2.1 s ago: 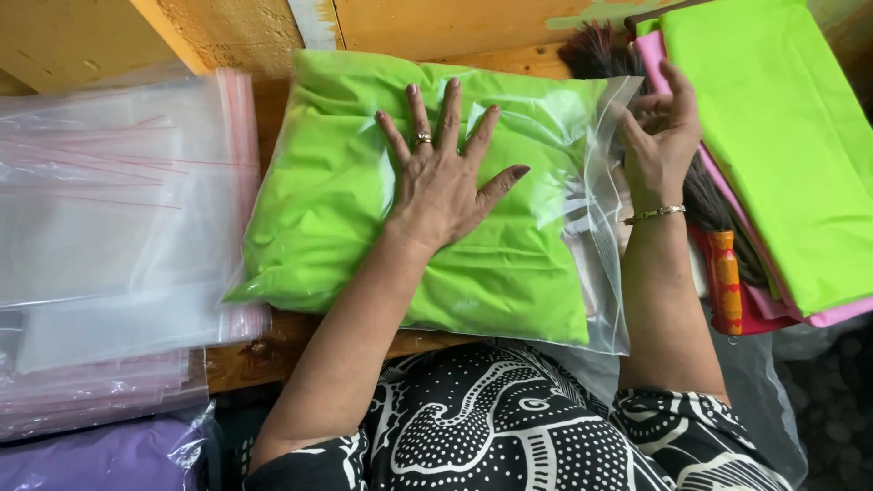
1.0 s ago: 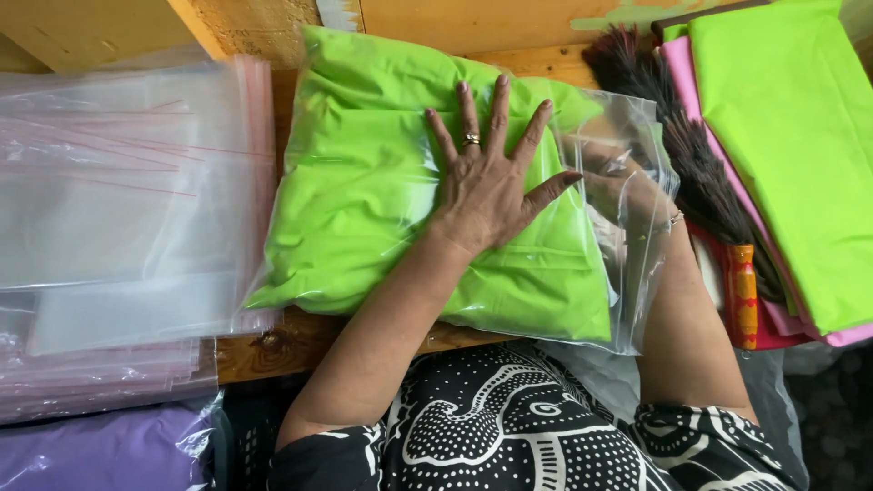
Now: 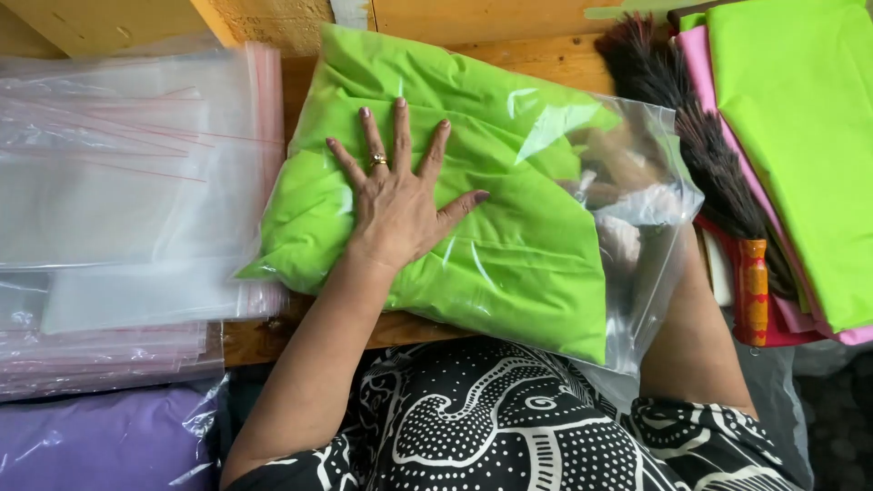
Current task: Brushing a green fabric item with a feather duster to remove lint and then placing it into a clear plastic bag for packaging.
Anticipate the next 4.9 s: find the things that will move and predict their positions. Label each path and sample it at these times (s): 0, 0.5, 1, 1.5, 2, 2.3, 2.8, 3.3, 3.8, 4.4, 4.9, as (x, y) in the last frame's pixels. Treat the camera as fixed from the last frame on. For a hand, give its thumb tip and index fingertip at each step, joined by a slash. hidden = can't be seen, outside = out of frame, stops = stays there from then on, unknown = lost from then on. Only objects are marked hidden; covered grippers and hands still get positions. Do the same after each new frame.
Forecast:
clear plastic bag with green fabric item: (457, 202) (450, 194) (456, 200) (456, 193) (452, 188) (447, 184) (432, 162) (443, 160) (460, 194) (463, 192) (468, 197)
left hand: (482, 192)/(445, 116) (479, 191)/(435, 124) (506, 173)/(448, 105) (548, 200)/(530, 120) (549, 143)/(524, 79) (461, 153)/(423, 82) (436, 144)/(395, 89) (448, 145)/(407, 98) (459, 183)/(423, 146) (422, 111)/(393, 75) (428, 121)/(398, 85)
right hand: (545, 168)/(555, 123) (585, 174)/(592, 208) (585, 196)/(585, 204) (606, 153)/(610, 130) (720, 174)/(755, 122) (490, 246)/(497, 178) (467, 205)/(470, 148) (474, 210)/(486, 152) (506, 172)/(517, 126) (444, 128)/(466, 83) (449, 140)/(470, 89)

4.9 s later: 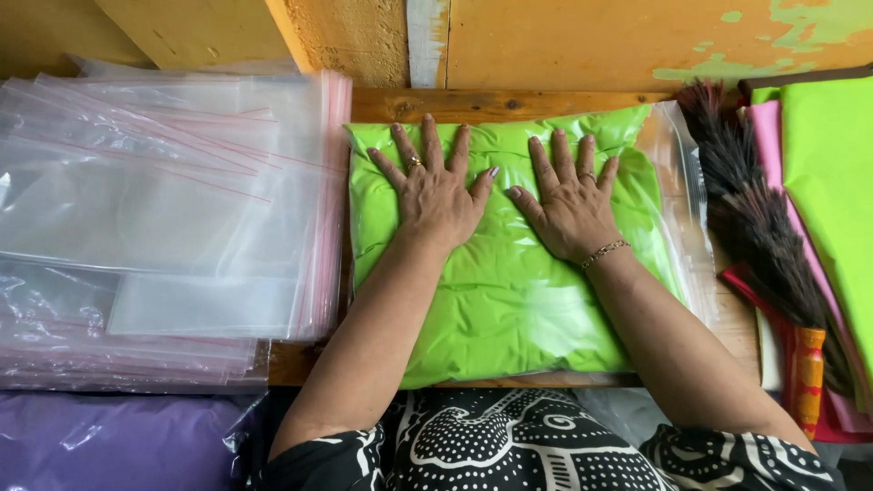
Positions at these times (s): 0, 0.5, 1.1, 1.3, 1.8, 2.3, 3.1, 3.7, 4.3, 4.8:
clear plastic bag with green fabric item: (518, 245) (521, 248) (507, 240) (509, 237) (514, 233) (511, 264) (537, 222) (521, 259) stops
left hand: (489, 170)/(462, 129) (492, 170)/(461, 131) (460, 171)/(446, 111) (475, 169)/(427, 103) (433, 204)/(359, 180) (474, 295)/(417, 216) (533, 308)/(520, 245) (504, 294)/(470, 277) (523, 155)/(512, 115) (519, 160)/(507, 131)
right hand: (507, 190)/(532, 140) (507, 188)/(533, 139) (639, 239)/(687, 175) (655, 259)/(649, 210) (689, 101)/(673, 95) (515, 185)/(530, 102) (537, 344)/(548, 267) (617, 292)/(610, 259) (534, 168)/(546, 126) (527, 170)/(546, 133)

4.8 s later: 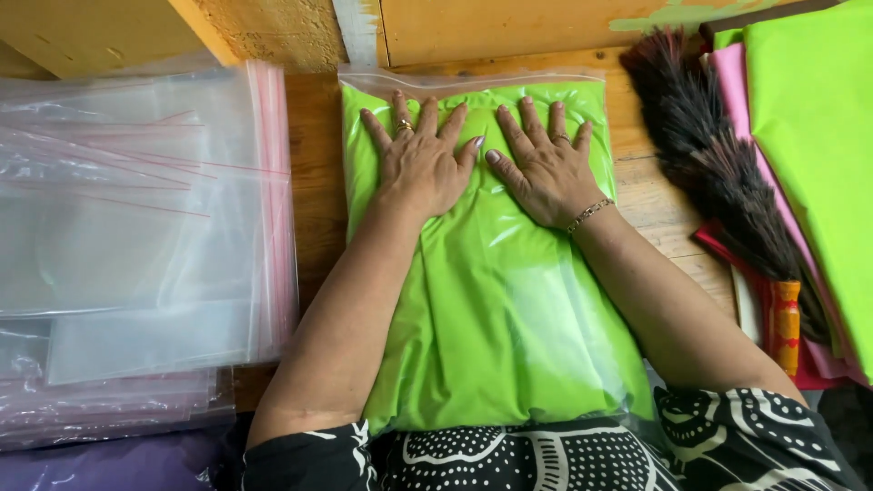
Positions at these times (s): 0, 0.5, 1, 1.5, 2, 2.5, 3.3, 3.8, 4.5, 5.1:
clear plastic bag with green fabric item: (491, 248) (490, 245) (491, 246) (479, 243) (468, 209) (472, 194) (479, 247) (473, 240) stops
left hand: (474, 142)/(459, 110) (476, 140)/(463, 103) (473, 117)/(450, 72) (396, 141)/(332, 98) (487, 252)/(451, 172) (490, 279)/(468, 212) (513, 146)/(485, 81) (495, 160)/(472, 105) (495, 156)/(470, 101) (498, 156)/(467, 98)
right hand: (482, 153)/(500, 109) (490, 158)/(503, 108) (511, 149)/(522, 87) (568, 130)/(587, 90) (538, 304)/(544, 220) (533, 315)/(538, 244) (524, 166)/(540, 96) (496, 176)/(514, 116) (494, 170)/(513, 114) (488, 235)/(510, 146)

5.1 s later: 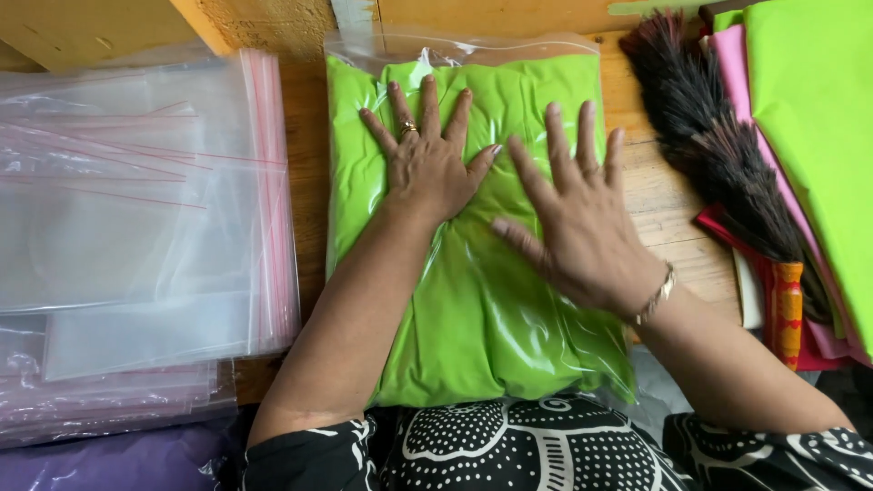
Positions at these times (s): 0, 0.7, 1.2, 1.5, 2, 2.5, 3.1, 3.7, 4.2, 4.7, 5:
left hand: (497, 143)/(463, 85) (495, 146)/(465, 86) (491, 140)/(463, 84) (493, 143)/(463, 85) (502, 150)/(464, 86) (503, 151)/(462, 87) (503, 152)/(464, 87) (505, 154)/(463, 97) (510, 156)/(466, 91) (505, 159)/(468, 92) (506, 151)/(466, 86)

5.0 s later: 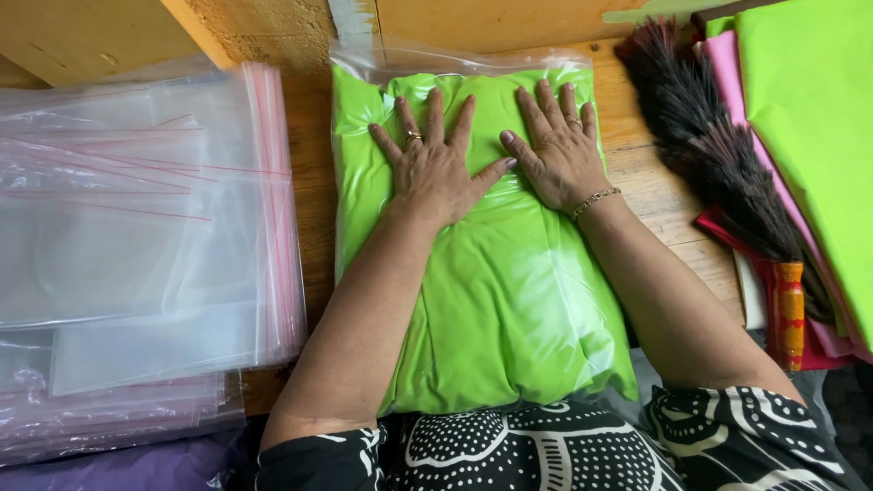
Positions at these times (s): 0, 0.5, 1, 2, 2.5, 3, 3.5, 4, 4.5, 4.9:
clear plastic bag with green fabric item: (477, 232) (478, 233) (478, 233) (477, 221) (484, 213) (471, 200) (473, 200) (502, 218) (508, 215) (503, 207)
left hand: (508, 157)/(467, 95) (481, 121)/(429, 82) (439, 120)/(396, 82) (428, 164)/(347, 104) (419, 172)/(351, 121) (465, 266)/(409, 199) (467, 259)/(413, 198) (464, 264)/(425, 165) (512, 217)/(482, 153) (498, 209)/(480, 157)
right hand: (504, 136)/(520, 89) (499, 139)/(520, 88) (501, 138)/(521, 87) (523, 129)/(549, 82) (559, 188)/(588, 107) (489, 355)/(475, 275) (489, 346)/(475, 265) (500, 393)/(493, 285) (512, 239)/(509, 151) (502, 220)/(503, 154)

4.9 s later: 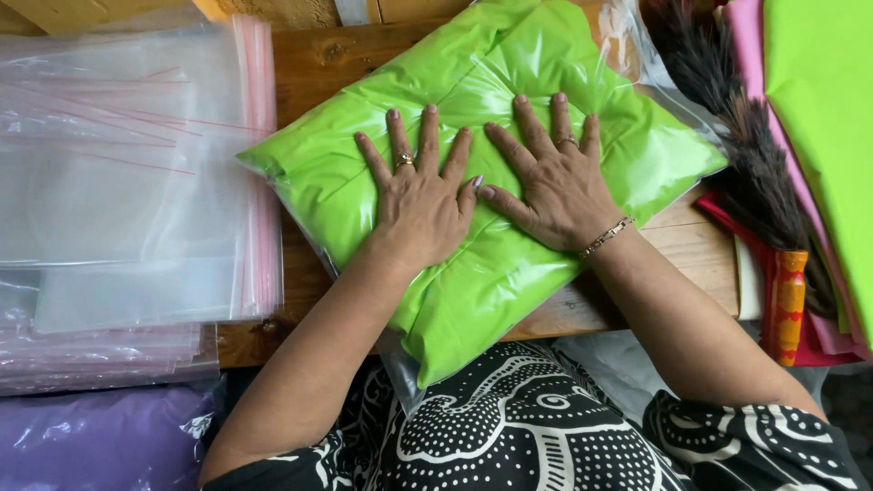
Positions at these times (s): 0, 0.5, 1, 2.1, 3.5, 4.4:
clear plastic bag with green fabric item: (484, 177) (483, 177) (471, 233) (462, 220) (450, 218) (445, 251)
left hand: (479, 180)/(465, 124) (478, 178)/(464, 134) (475, 237)/(447, 224) (485, 187)/(505, 133) (490, 183)/(500, 124) (405, 179)/(369, 126)
right hand: (479, 190)/(488, 121) (484, 184)/(491, 127) (495, 242)/(504, 155) (508, 184)/(505, 133) (507, 146)/(522, 87) (476, 169)/(490, 102)

